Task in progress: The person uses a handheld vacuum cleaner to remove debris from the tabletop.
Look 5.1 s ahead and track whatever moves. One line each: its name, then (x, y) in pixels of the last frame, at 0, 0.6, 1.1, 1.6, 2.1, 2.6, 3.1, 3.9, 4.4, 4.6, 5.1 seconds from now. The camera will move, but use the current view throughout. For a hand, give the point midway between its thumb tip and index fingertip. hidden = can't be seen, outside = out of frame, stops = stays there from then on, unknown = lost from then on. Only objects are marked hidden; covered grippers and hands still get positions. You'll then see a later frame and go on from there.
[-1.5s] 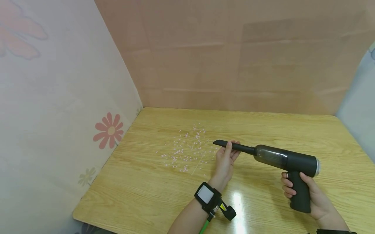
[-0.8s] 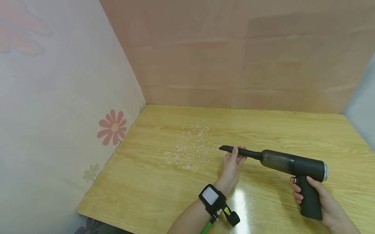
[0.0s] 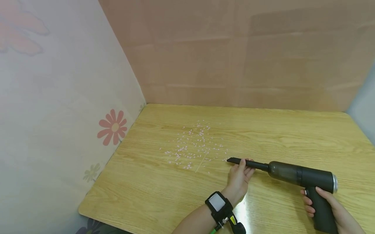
black handheld vacuum cleaner: (302, 175) (299, 174) (293, 173) (282, 168) (283, 168) (291, 166) (290, 164) (279, 159) (278, 159) (277, 159) (272, 159)
left hand: (251, 160) (250, 162) (245, 162) (237, 160) (238, 160) (244, 157) (245, 154) (237, 150) (237, 150) (235, 150) (232, 150)
right hand: (314, 191) (313, 190) (307, 188) (297, 183) (298, 182) (305, 181) (303, 178) (291, 172) (290, 171) (289, 172) (284, 173)

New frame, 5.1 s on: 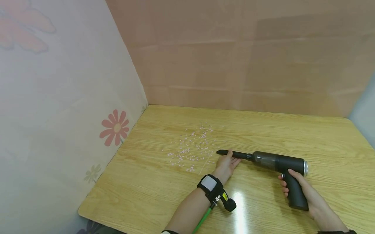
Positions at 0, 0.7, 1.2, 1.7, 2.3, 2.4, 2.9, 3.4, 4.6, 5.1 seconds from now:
black handheld vacuum cleaner: (277, 162) (279, 170) (279, 172) (275, 172) (273, 172) (273, 172) (279, 178) (282, 185) (271, 176) (271, 169)
left hand: (235, 153) (234, 162) (234, 165) (231, 164) (229, 165) (229, 166) (233, 171) (234, 176) (226, 168) (227, 162)
right hand: (290, 176) (293, 184) (292, 187) (288, 187) (287, 188) (287, 188) (293, 195) (297, 202) (284, 192) (283, 185)

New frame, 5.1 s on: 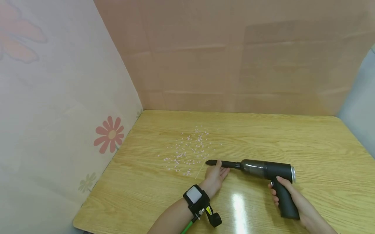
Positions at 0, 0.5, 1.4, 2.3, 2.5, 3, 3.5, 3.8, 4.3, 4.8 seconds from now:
black handheld vacuum cleaner: (266, 170) (263, 167) (262, 164) (266, 164) (269, 163) (270, 162) (266, 159) (264, 158) (262, 157) (261, 156)
left hand: (223, 164) (222, 161) (221, 158) (226, 156) (228, 156) (229, 154) (226, 152) (224, 151) (223, 149) (224, 148)
right hand: (278, 185) (275, 181) (273, 178) (277, 177) (280, 177) (280, 176) (276, 172) (273, 170) (271, 169) (270, 168)

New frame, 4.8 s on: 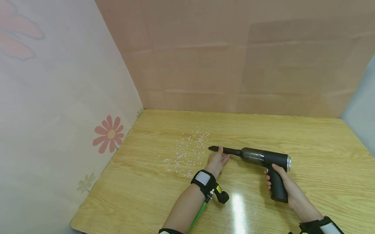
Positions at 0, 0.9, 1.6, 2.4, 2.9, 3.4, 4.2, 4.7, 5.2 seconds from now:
black handheld vacuum cleaner: (264, 158) (272, 162) (278, 163) (272, 160) (264, 156) (261, 154) (258, 152) (256, 150) (256, 148)
left hand: (226, 149) (231, 151) (238, 150) (233, 149) (227, 147) (223, 146) (221, 144) stops
right hand: (273, 171) (282, 175) (289, 176) (282, 173) (272, 168) (268, 166) (265, 162) (264, 160) (263, 159)

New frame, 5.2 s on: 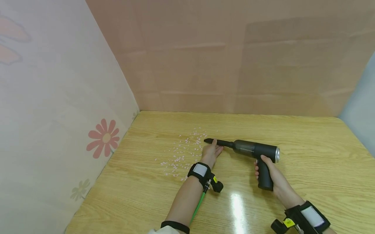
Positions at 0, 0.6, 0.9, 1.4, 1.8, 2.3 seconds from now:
right hand: (262, 161) (261, 158) (260, 157) (258, 155) (258, 154) unknown

